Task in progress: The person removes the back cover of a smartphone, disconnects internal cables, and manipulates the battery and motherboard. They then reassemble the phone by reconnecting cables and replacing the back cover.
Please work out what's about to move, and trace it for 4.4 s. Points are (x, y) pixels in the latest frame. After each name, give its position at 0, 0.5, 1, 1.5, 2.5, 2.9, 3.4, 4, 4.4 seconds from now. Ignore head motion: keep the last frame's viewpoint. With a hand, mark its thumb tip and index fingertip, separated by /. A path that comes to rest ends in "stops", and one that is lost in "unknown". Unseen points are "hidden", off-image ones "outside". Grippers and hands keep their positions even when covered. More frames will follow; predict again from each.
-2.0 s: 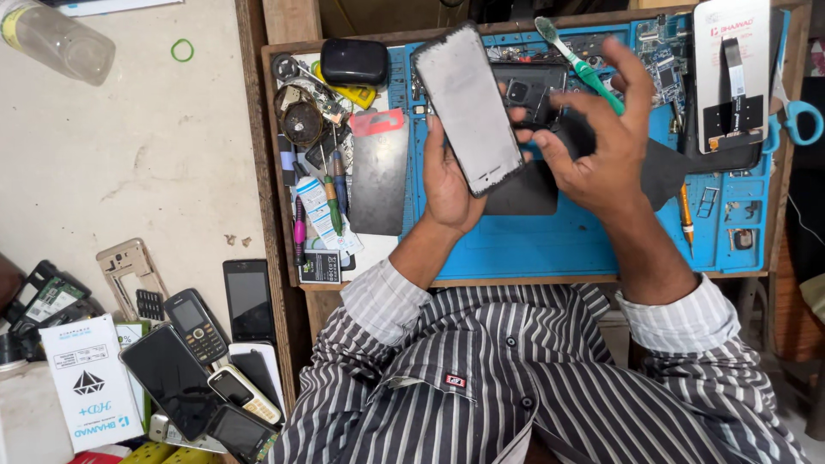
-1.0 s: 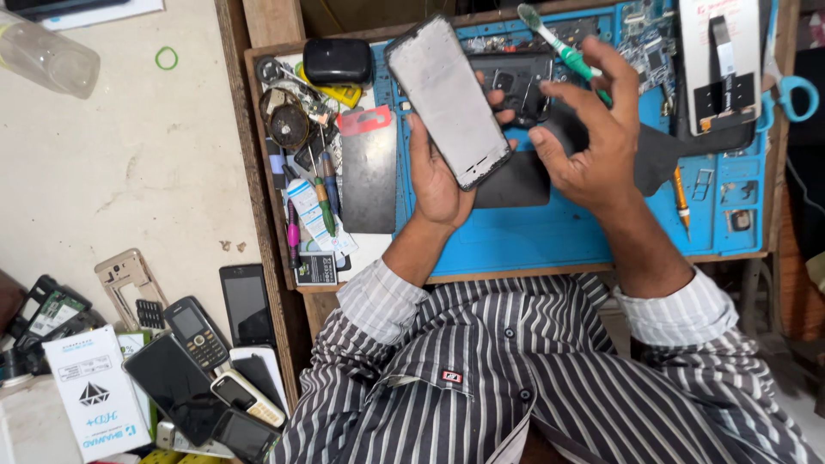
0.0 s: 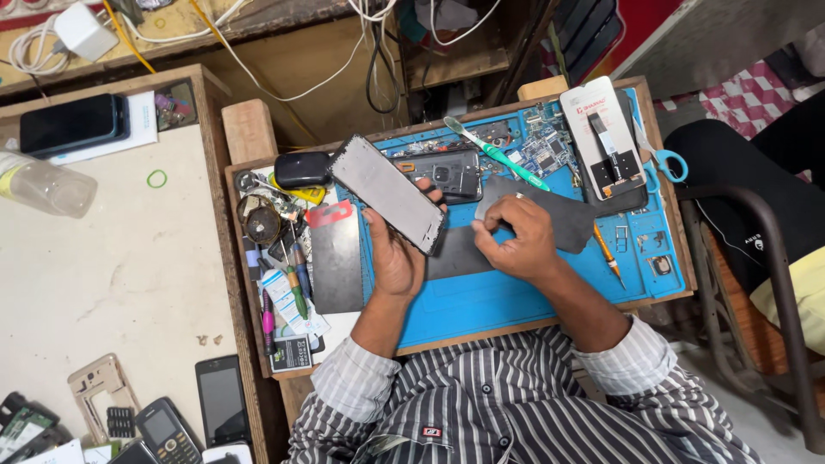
phone frame with silver plate and black rim: (387, 195) (389, 195) (391, 195) (392, 198) (395, 210) (402, 212) (423, 243) (444, 252) (449, 253)
left hand: (363, 212)/(399, 172) (364, 211)/(403, 176) (366, 213)/(405, 176) (365, 212)/(407, 177) (364, 230)/(417, 195) (368, 223)/(426, 196) (381, 241)/(441, 234) (406, 241)/(462, 236) (412, 239)/(467, 234)
right hand: (475, 224)/(492, 226) (461, 232)/(476, 228) (456, 237)/(467, 227) (468, 222)/(469, 216) (506, 265)/(512, 249) (513, 274)/(520, 270) (504, 259)/(506, 259) (441, 193)/(442, 186) (438, 190)/(437, 181)

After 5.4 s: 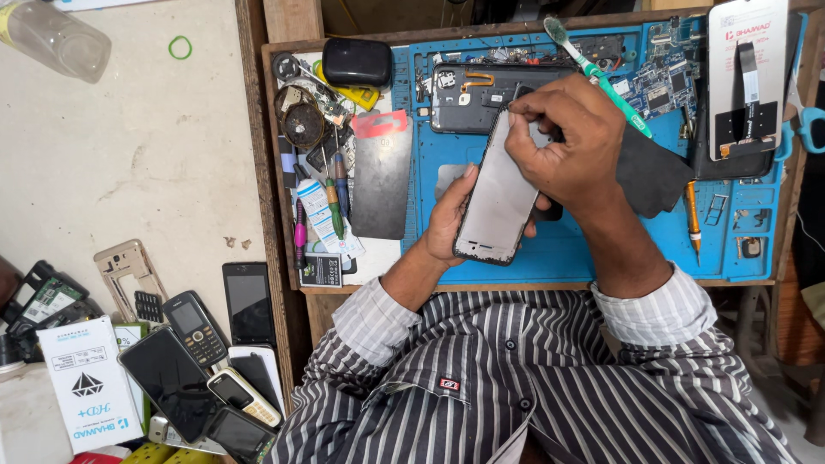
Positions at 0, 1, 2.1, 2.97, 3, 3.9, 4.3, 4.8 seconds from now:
phone frame with silver plate and black rim: (504, 188) (499, 183) (497, 176) (500, 171) (502, 171) (502, 168) (510, 181) (505, 184)
left hand: (467, 163)/(532, 173) (460, 158)/(524, 165) (462, 162)/(508, 164) (461, 161)/(509, 164) (461, 161)/(509, 164) (462, 161)/(514, 165) (474, 163)/(512, 174) (469, 160)/(518, 170)
right hand: (511, 114)/(519, 108) (514, 108)/(517, 103) (489, 152)/(494, 151) (460, 232)/(468, 231) (461, 234)/(467, 232) (454, 228)/(462, 226) (469, 247)/(460, 245) (507, 260)/(487, 260)

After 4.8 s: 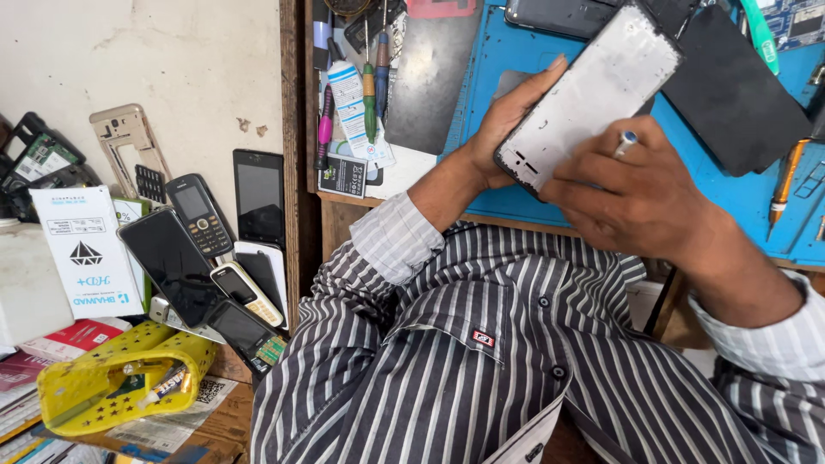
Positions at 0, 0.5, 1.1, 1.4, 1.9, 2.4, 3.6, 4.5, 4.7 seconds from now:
phone frame with silver plate and black rim: (589, 103) (595, 98) (603, 117) (600, 106) (597, 91) stops
left hand: (553, 63)/(612, 88) (553, 71)/(607, 100) (569, 84)/(631, 116) (558, 72)/(621, 93) (544, 59)/(608, 72) (552, 59)/(610, 85) (558, 58)/(607, 101) (554, 62)/(619, 85) (550, 64)/(610, 87)
right hand: (567, 198)/(546, 194) (519, 160)/(526, 158) (684, 22)/(691, 23) (617, 77)/(627, 88) (550, 182)/(551, 180) (515, 168)/(516, 166) (522, 151)/(541, 157) (521, 168)/(517, 167) (522, 167)/(521, 164)

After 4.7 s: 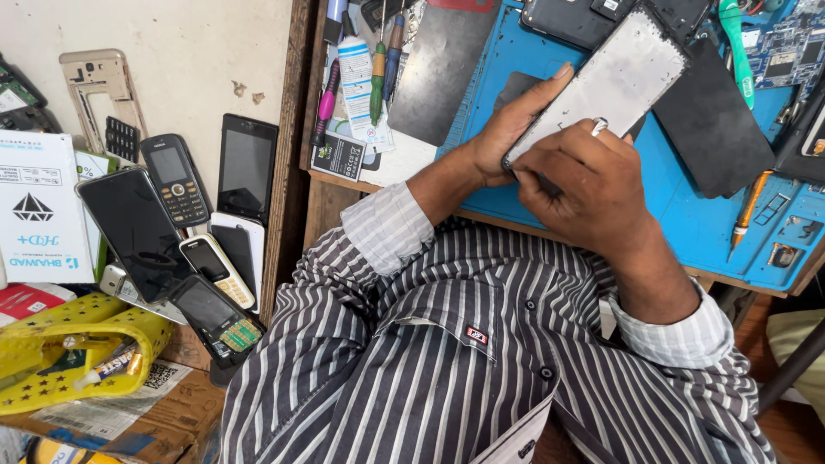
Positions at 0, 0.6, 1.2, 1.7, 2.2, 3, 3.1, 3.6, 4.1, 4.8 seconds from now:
left hand: (556, 72)/(607, 103) (559, 73)/(611, 103) (554, 78)/(602, 101) (557, 75)/(606, 106) (552, 77)/(607, 103) (556, 73)/(612, 99) (553, 76)/(607, 97) (553, 81)/(605, 104) (546, 78)/(597, 99) (563, 80)/(614, 121)
right hand: (523, 167)/(525, 163) (524, 165)/(530, 163) (523, 160)/(535, 160) (517, 159)/(536, 164) (534, 164)/(543, 166) (535, 168)/(544, 169) (532, 169)/(540, 167) (527, 170)/(538, 169) (526, 156)/(545, 161) (631, 55)/(645, 66)

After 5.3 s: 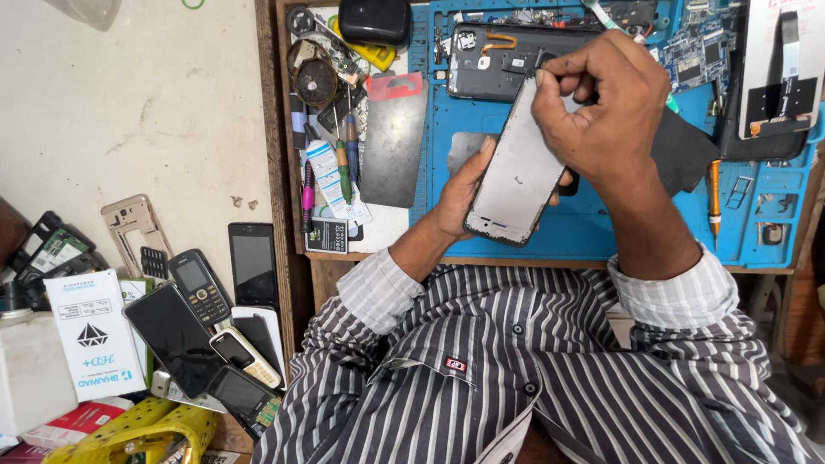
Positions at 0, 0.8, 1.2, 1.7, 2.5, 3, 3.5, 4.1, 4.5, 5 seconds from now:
left hand: (484, 138)/(553, 143) (475, 150)/(528, 165) (481, 138)/(534, 140) (478, 126)/(529, 136) (477, 131)/(540, 137) (493, 143)/(560, 160) (493, 143)/(559, 158) (491, 143)/(540, 158) (497, 136)/(536, 148) (475, 119)/(536, 121)
right hand: (545, 76)/(558, 80) (530, 130)/(533, 135) (485, 177)/(506, 186) (474, 226)/(478, 222) (601, 169)/(604, 166) (576, 97)/(575, 92) (571, 95)/(571, 86) (516, 147)/(528, 154) (500, 149)/(514, 157) (472, 216)/(475, 208)

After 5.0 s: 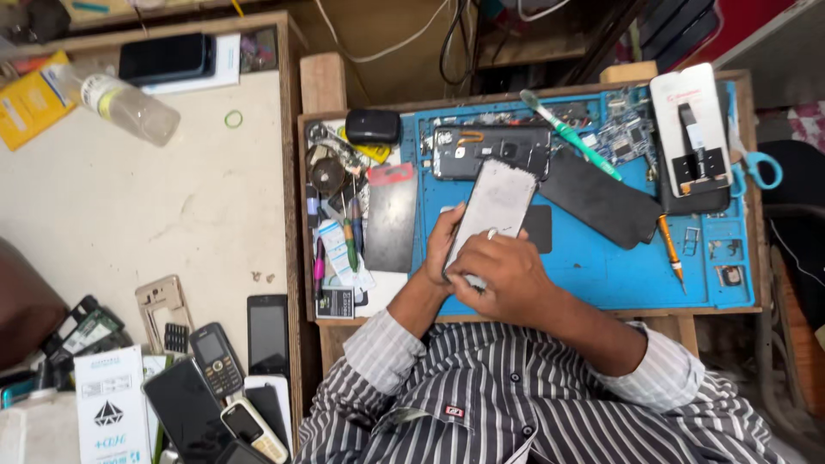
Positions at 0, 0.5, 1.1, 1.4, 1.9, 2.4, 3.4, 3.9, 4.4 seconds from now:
phone frame with silver plate and black rim: (491, 224) (497, 225) (492, 234) (472, 260) (485, 277) stops
left hand: (458, 203)/(507, 201) (466, 205)/(512, 207) (474, 239)/(483, 201) (475, 279)/(447, 209) (482, 269)/(467, 222) stops
right hand: (460, 276)/(462, 269) (474, 286)/(460, 280) (546, 258)/(540, 261) (533, 225)/(533, 222) (490, 228)/(487, 226) (485, 226)/(484, 224) (552, 319)/(544, 305) (504, 226)/(497, 224) (488, 224)/(484, 223)

